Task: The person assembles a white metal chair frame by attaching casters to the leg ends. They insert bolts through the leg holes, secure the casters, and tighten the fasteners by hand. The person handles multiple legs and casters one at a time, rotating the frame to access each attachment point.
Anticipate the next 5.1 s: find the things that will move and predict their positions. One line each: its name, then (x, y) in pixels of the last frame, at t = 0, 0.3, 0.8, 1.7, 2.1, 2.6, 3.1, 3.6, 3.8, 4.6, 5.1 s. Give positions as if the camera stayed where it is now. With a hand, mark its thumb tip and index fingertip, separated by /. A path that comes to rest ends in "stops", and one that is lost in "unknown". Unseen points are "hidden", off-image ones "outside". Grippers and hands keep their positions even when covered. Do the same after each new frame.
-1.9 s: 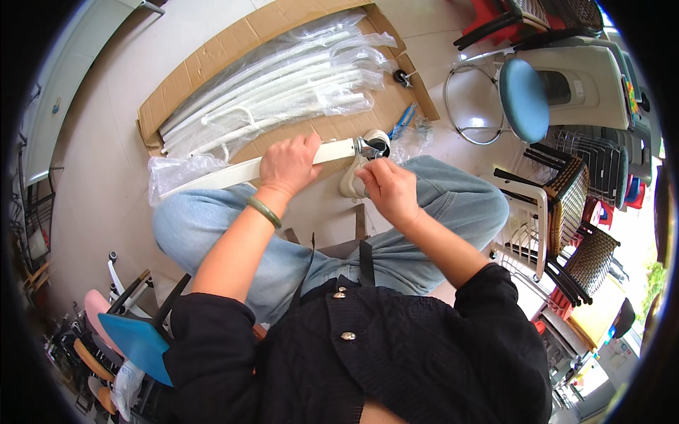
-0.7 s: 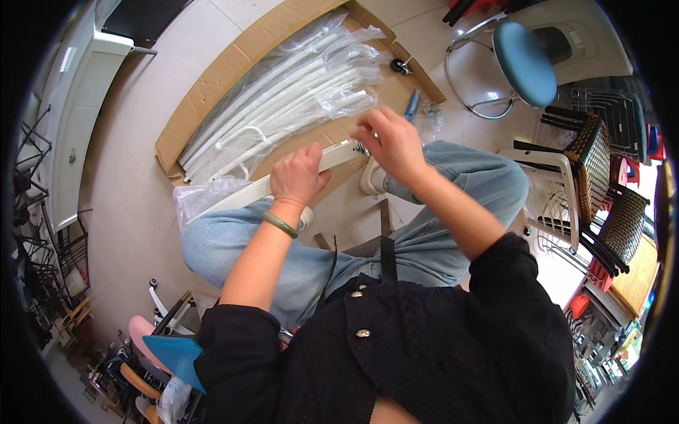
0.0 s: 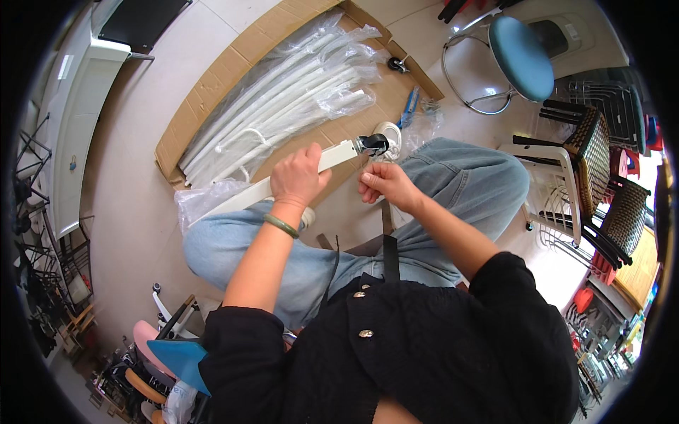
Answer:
black swivel caster: (373, 144) (361, 144) (368, 137) (361, 143) (359, 143) (356, 142) hidden hidden hidden (370, 144) (367, 142)
right hand: (360, 178)/(361, 183) (356, 150)/(367, 148) (351, 133)/(348, 139) (358, 181)/(360, 150) (351, 170)/(350, 134) (346, 154)/(353, 135) (348, 157)/(346, 139) (353, 147)/(352, 140) (353, 152)/(353, 144) (366, 162)/(363, 135) (362, 154)/(361, 148)

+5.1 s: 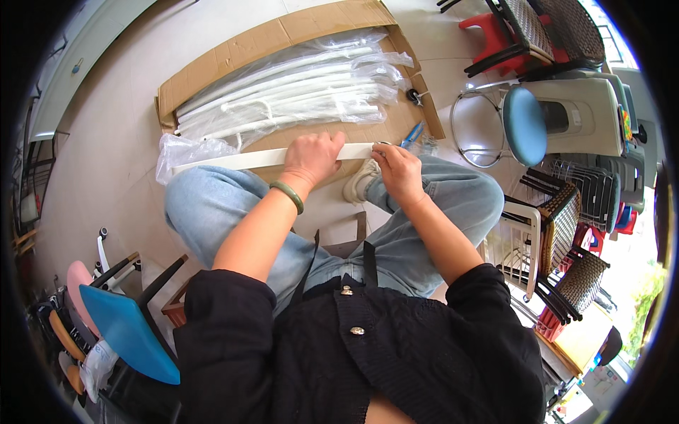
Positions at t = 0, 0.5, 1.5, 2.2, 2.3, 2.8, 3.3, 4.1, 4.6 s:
white metal frame: (276, 157) (271, 139) (345, 132) (325, 134) (320, 140) (308, 138) (296, 148) (274, 175) (284, 173)
black swivel caster: (382, 147) (383, 126) (412, 51) (433, 124) (409, 126) (384, 126) (381, 129) hidden hidden
black swivel caster: (414, 96) (414, 96) (414, 96) (414, 96) (414, 96) (411, 98) (427, 82) (386, 129) (393, 172)
left hand: (336, 160)/(332, 145) (330, 138)/(328, 121) (308, 137)/(320, 113) (330, 145)/(339, 129) (328, 148)/(335, 134) (312, 151)/(306, 144) (317, 157)/(313, 147) (317, 163)/(310, 150) (330, 169)/(322, 159)
right hand: (373, 156)/(375, 151) (381, 165)/(376, 169) (353, 133)/(362, 130) (461, 117)/(459, 131) (475, 112)/(471, 121) (408, 111)/(415, 106) (420, 97)/(412, 87) (391, 154)/(359, 127) (400, 185)/(372, 174)

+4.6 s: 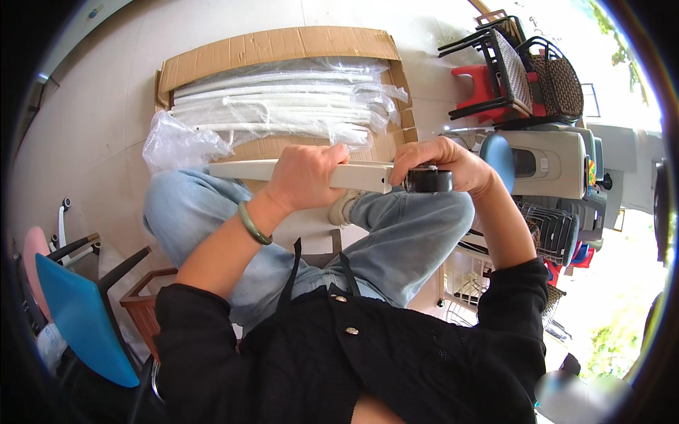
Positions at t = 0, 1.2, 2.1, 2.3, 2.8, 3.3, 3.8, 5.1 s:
black swivel caster: (426, 180) (429, 167) (420, 172) (422, 181) (423, 186) (426, 192) (423, 177) (389, 192)
left hand: (341, 177)/(339, 165) (344, 173)/(339, 162) (386, 201)/(396, 167) (383, 204)/(396, 172) (392, 208)/(398, 181) (394, 202)/(396, 186) (395, 197)/(394, 184) (363, 207)/(365, 186)
right hand: (415, 196)/(395, 182) (417, 185)/(403, 163) (422, 185)/(406, 177) (419, 190)/(403, 179) (419, 195)/(406, 195) (413, 202)/(462, 149) (414, 193)/(421, 158) (417, 215)/(408, 210)

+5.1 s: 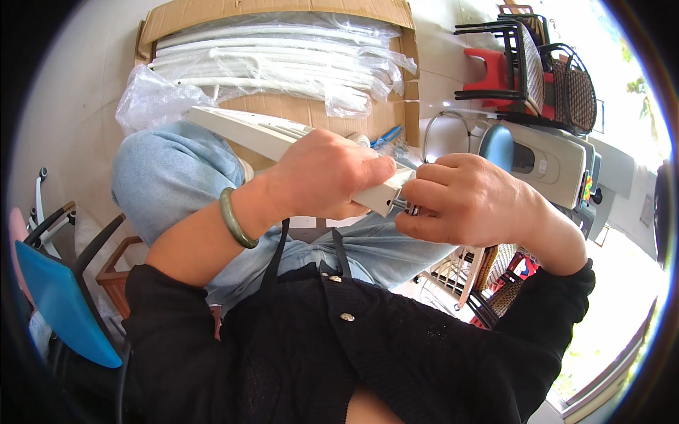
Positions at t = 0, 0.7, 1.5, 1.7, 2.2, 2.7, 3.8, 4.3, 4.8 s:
black swivel caster: (412, 207) (432, 230) (434, 224) (437, 220) (445, 202) (444, 205) (439, 216) (432, 243) (438, 230)
right hand: (427, 221)/(420, 215) (419, 213)/(406, 195) (417, 226)/(404, 208) (423, 225)/(409, 203) (427, 220)/(413, 191) (425, 223)/(414, 191) (418, 229)/(411, 194) (423, 223)/(403, 221) (417, 218)/(405, 217)

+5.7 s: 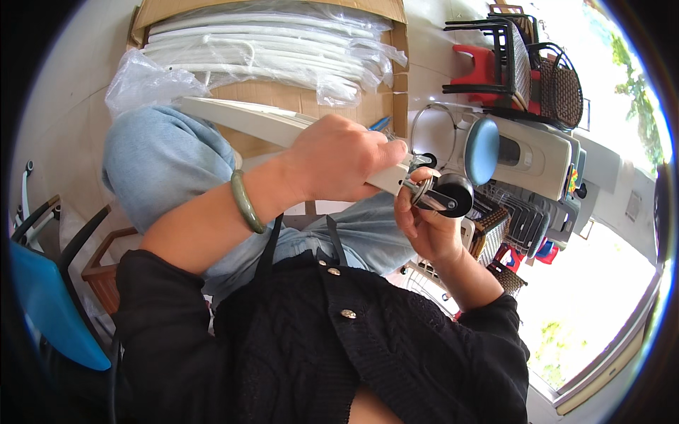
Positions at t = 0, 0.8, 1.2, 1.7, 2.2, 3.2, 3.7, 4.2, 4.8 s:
black swivel caster: (443, 195) (449, 201) (445, 198) (441, 202) (442, 198) (440, 194) (431, 214) (431, 209) (427, 216)
right hand: (423, 206)/(411, 175) (433, 202)/(415, 184) (427, 197)/(413, 175) (420, 188)/(412, 178) (426, 191)/(418, 177) (421, 201)/(414, 172) (418, 193)/(407, 184) (430, 194)/(410, 188) (417, 186)/(407, 184)

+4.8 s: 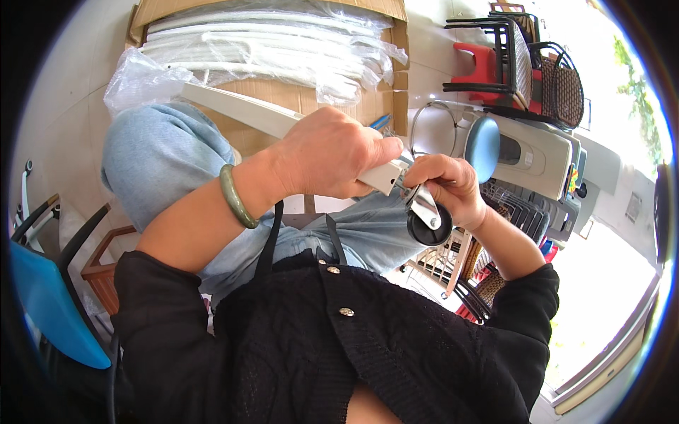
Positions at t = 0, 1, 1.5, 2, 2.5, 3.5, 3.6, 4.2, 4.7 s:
white metal frame: (284, 124) (287, 120) (288, 121) (291, 123) (307, 98) (306, 117) (305, 116) (306, 123) (296, 120)
black swivel caster: (426, 216) (442, 194) (439, 203) (441, 202) (458, 160) (453, 132) (454, 125) (457, 142) (455, 142)
left hand: (366, 177)/(377, 154) (377, 173)/(382, 146) (377, 173)/(381, 150) (380, 178)/(383, 152) (398, 151)/(401, 125) (397, 141)/(397, 110) (397, 137)/(397, 108) (391, 152)/(395, 122) (382, 150)/(389, 119)
right hand: (416, 186)/(406, 183) (428, 191)/(418, 163) (426, 185)/(415, 174) (439, 181)/(416, 161) (456, 179)/(470, 144) (458, 152)/(421, 138) (455, 134)/(424, 122) (447, 152)/(422, 136) (443, 166)/(412, 141)

